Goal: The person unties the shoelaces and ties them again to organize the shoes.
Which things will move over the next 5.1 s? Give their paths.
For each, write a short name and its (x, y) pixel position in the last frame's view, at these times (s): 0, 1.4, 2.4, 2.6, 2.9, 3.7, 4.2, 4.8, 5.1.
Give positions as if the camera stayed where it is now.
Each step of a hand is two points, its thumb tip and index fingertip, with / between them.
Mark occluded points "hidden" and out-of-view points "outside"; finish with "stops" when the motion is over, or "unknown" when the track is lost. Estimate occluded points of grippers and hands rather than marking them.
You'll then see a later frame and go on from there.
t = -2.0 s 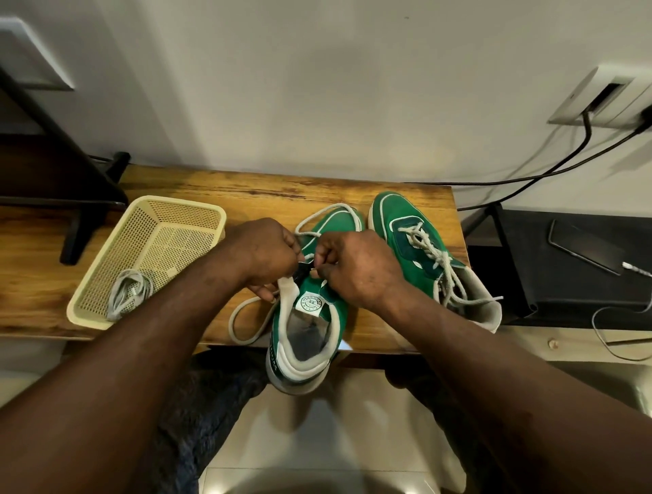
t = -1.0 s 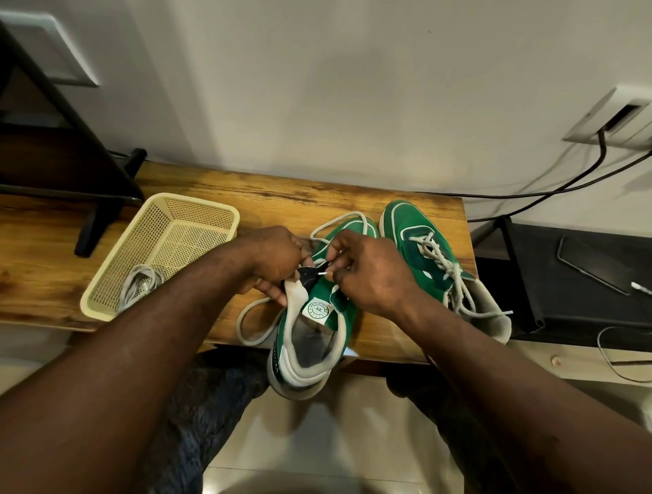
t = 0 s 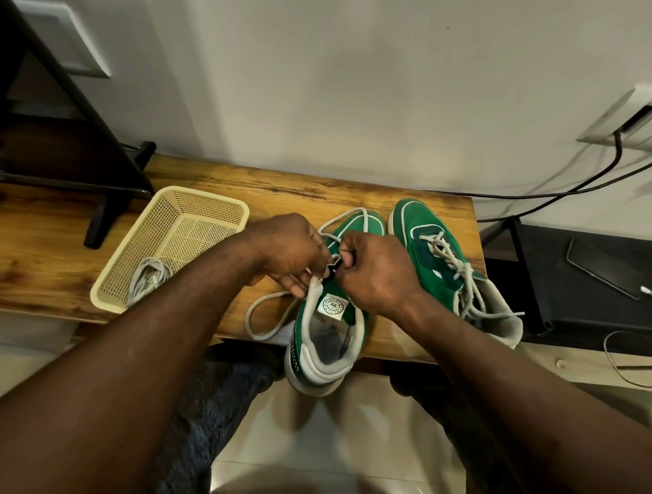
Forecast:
off-white shoelace: (333, 257) (337, 256) (340, 249) (340, 250) (342, 256) (342, 256) (325, 256) (331, 241) (324, 262)
left hand: (322, 272)/(328, 267) (326, 260)/(333, 262) (320, 242)/(322, 252) (322, 251)/(325, 257) (341, 262)/(335, 262) (337, 240)/(337, 245) (312, 239)/(306, 248) (274, 149)/(266, 170) (325, 266)/(315, 229)
right hand: (348, 272)/(351, 270) (348, 274)/(357, 274) (330, 283)/(358, 216) (331, 278)/(365, 214) (341, 276)/(347, 233) (346, 279)/(352, 231) (344, 277)/(354, 215) stops

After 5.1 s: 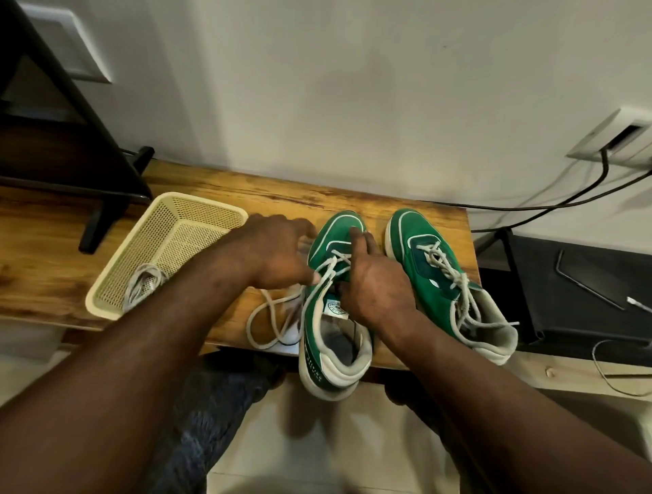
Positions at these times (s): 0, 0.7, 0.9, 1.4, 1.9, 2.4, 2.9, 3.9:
green sneaker with white trim: (331, 306) (335, 307) (335, 306) (348, 308) (350, 313) stops
off-white shoelace: (324, 270) (317, 274) (317, 273) (332, 279) (332, 268) (339, 260) (351, 263) (358, 265)
left hand: (325, 275)/(314, 237) (324, 261)/(324, 274) (309, 266)/(302, 277) (341, 270)/(322, 282) (341, 211)/(345, 218) (340, 172)/(359, 178) (341, 173)/(365, 181) (360, 247)/(358, 258)
right hand: (345, 283)/(356, 221) (346, 282)/(346, 227) (343, 283)/(344, 230) (340, 272)/(348, 234) (350, 259)/(356, 233) (372, 239)/(383, 228) (373, 237)/(370, 241) (383, 284)/(379, 282)

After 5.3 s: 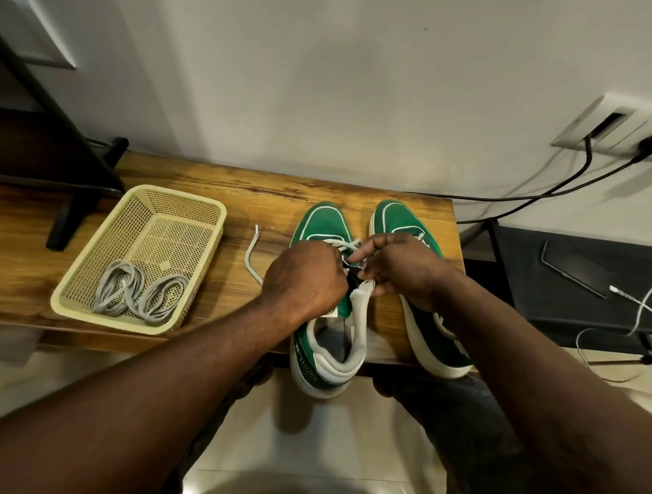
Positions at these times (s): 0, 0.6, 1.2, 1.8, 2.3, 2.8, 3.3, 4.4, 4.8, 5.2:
green sneaker with white trim: (328, 310) (326, 304) (326, 306) (323, 305) (327, 304) (327, 300) (328, 305) (319, 303) stops
left hand: (342, 270)/(338, 277) (342, 266)/(338, 273) (340, 273)/(340, 279) (335, 267)/(334, 278) (337, 261)/(339, 276) (337, 268)/(338, 274) (325, 273)/(331, 276) (332, 264)/(332, 271) (357, 264)/(346, 279) (330, 260)/(331, 261)
right hand: (372, 271)/(353, 263) (361, 260)/(357, 256) (362, 268)/(357, 260) (354, 270)/(352, 263) (351, 262)/(352, 259) (352, 264)/(353, 259) (350, 267)/(348, 262) (346, 274)/(343, 267) (350, 271)/(348, 262) (341, 277)/(337, 266)

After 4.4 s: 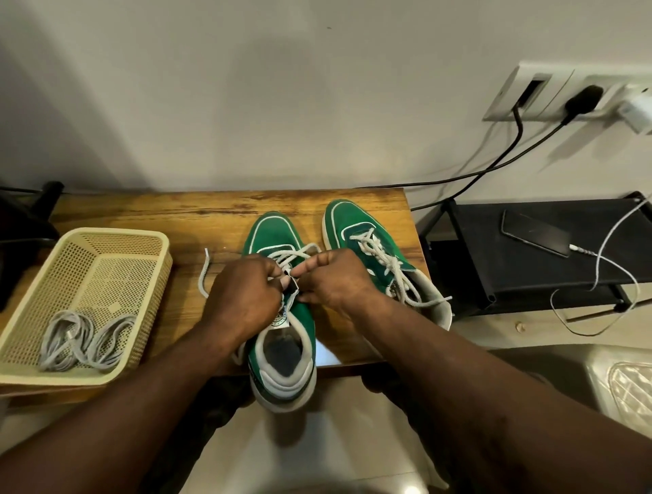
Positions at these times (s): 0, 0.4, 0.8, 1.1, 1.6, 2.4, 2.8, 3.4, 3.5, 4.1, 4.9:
off-white shoelace: (288, 260) (287, 258) (287, 258) (286, 258) (283, 263) (292, 260) (294, 259) (302, 249) (306, 254) (307, 257) (298, 256)
left hand: (284, 276)/(285, 282) (304, 272)/(296, 289) (278, 273)/(280, 273) (282, 272)/(275, 265) (283, 273)/(283, 260) (307, 274)/(290, 283) (308, 278)/(291, 283) (298, 269)/(273, 277) (305, 272)/(284, 282) (300, 268)/(286, 287) (303, 265)/(291, 285)
right hand: (300, 283)/(295, 277) (302, 279)/(298, 271) (294, 287)/(288, 277) (295, 279)/(292, 274) (299, 272)/(298, 262) (304, 273)/(308, 263) (312, 275)/(306, 272) (346, 177)/(341, 183) (341, 185)/(333, 195) (352, 184)/(349, 169) (311, 259)/(315, 278)

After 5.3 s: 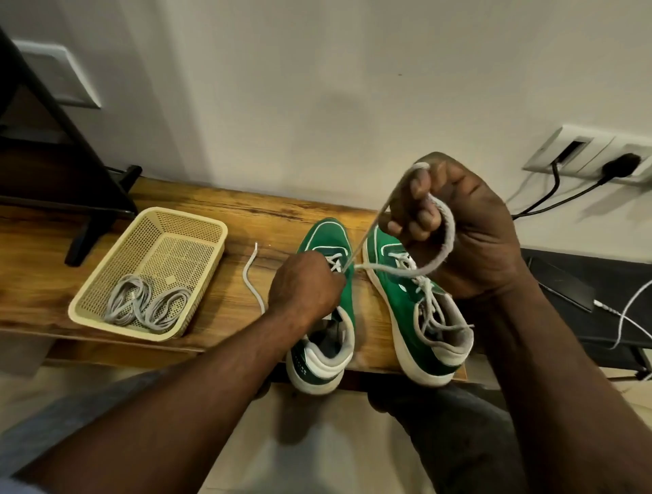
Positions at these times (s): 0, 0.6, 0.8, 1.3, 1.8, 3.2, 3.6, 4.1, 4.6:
off-white shoelace: (354, 263) (339, 269) (339, 268) (334, 260) (322, 264) (322, 247) (319, 248) (316, 249) (329, 254)
left hand: (339, 274)/(330, 294) (341, 272)/(331, 288) (340, 273)/(331, 289) (331, 268)/(325, 284) (297, 279)/(303, 274) (324, 195)/(336, 178) (294, 182)/(307, 196) (302, 241)/(289, 210) (328, 286)/(323, 274)
right hand: (412, 180)/(409, 194) (341, 281)/(342, 254) (351, 277)/(342, 268) (345, 265)/(342, 256) (347, 219)/(341, 222) (347, 182)/(352, 188) (356, 183)/(348, 183) (369, 189)/(365, 154) (332, 230)/(332, 232)

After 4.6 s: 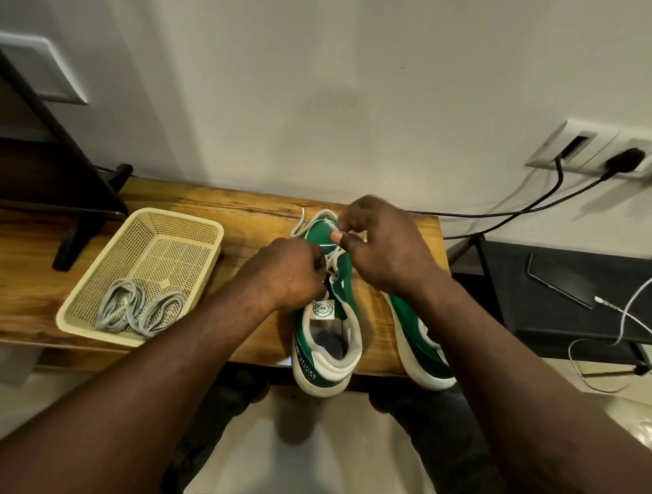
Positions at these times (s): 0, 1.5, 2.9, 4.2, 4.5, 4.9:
left hand: (330, 288)/(324, 276) (290, 286)/(298, 281) (286, 278)/(296, 276) (302, 272)/(305, 275) (302, 276)/(304, 275) (305, 264)/(308, 272)
right hand: (334, 230)/(333, 232) (309, 284)/(313, 286) (312, 279)/(313, 284) (314, 282)/(316, 284) stops

